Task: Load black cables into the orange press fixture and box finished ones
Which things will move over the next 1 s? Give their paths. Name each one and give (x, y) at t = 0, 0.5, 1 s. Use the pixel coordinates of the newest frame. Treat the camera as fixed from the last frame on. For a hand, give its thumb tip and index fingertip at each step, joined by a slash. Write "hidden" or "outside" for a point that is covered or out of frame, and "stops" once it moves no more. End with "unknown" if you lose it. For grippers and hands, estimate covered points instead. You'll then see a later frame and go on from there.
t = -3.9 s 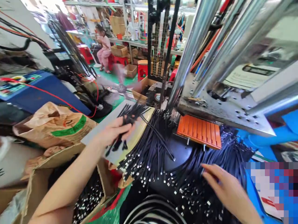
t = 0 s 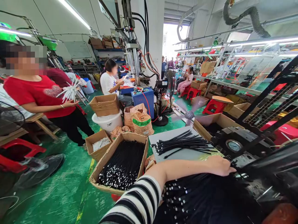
left hand: (238, 173)/(225, 169) (282, 197)/(271, 199) unknown

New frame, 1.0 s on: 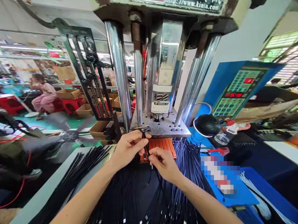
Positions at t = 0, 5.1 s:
left hand: (148, 139)/(150, 141) (135, 153)/(138, 153)
right hand: (149, 157)/(148, 159) (177, 163)/(186, 172)

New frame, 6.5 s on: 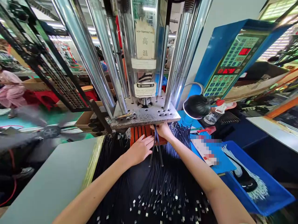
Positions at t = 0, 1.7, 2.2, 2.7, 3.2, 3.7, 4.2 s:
pair of black cables: hidden hidden hidden (137, 155) (135, 147) (154, 135) (165, 126)
left hand: (150, 148)/(155, 142) (125, 149)/(120, 148) (119, 150)/(119, 143) (126, 146)/(130, 144) (136, 136)/(137, 140) (155, 108)/(153, 115) (167, 132)/(166, 126)

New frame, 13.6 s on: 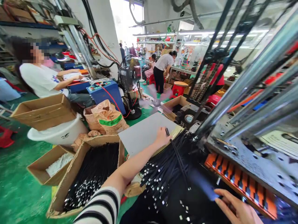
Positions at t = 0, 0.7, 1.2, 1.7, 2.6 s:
pair of black cables: (178, 158) (183, 153) stops
bunch of black cables: (238, 179) (238, 179) (238, 179) (251, 176) (181, 140)
left hand: (171, 137)/(167, 129) (213, 161)/(209, 161) (239, 158)/(224, 142) (278, 173)/(271, 170) (188, 152)/(186, 160)

